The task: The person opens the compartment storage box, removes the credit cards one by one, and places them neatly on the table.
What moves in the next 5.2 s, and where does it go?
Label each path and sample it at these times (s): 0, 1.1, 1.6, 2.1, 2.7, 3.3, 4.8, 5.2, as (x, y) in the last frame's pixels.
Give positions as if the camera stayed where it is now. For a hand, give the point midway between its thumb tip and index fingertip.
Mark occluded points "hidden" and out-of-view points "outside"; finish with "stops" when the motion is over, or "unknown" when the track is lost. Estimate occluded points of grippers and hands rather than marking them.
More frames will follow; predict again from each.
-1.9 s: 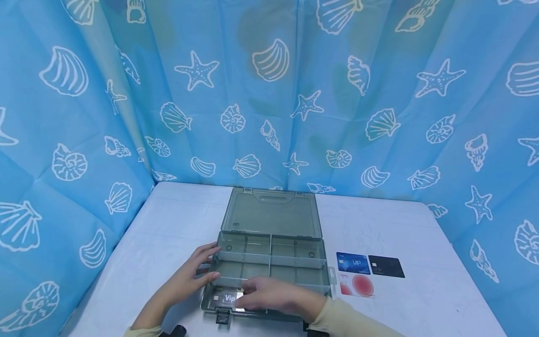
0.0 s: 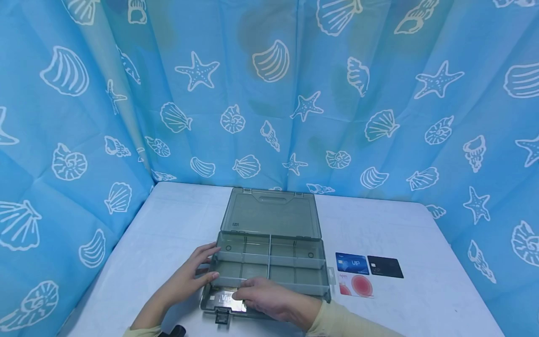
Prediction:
black credit card with white Vip lettering: (227, 299) (223, 297) (219, 294) (217, 293) (218, 293) (219, 293) (245, 290) (261, 285)
right hand: (242, 287) (243, 285) (239, 277) (233, 272) (225, 281) (228, 281) (259, 277) (275, 270)

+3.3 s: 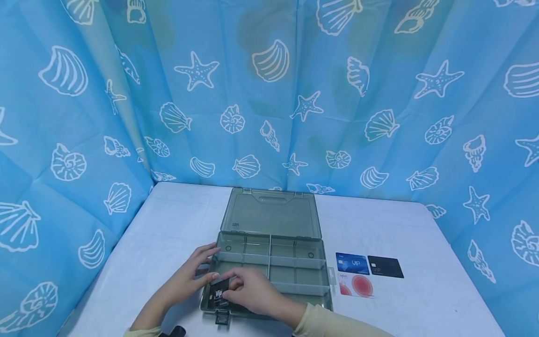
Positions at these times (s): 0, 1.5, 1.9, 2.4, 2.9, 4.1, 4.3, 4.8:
black credit card with white Vip lettering: (219, 294) (246, 290) (261, 285) (290, 283) (319, 280) (380, 285) (386, 285) (393, 290)
right hand: (228, 282) (259, 277) (275, 270) (301, 265) (330, 265) (390, 271) (396, 273) (401, 277)

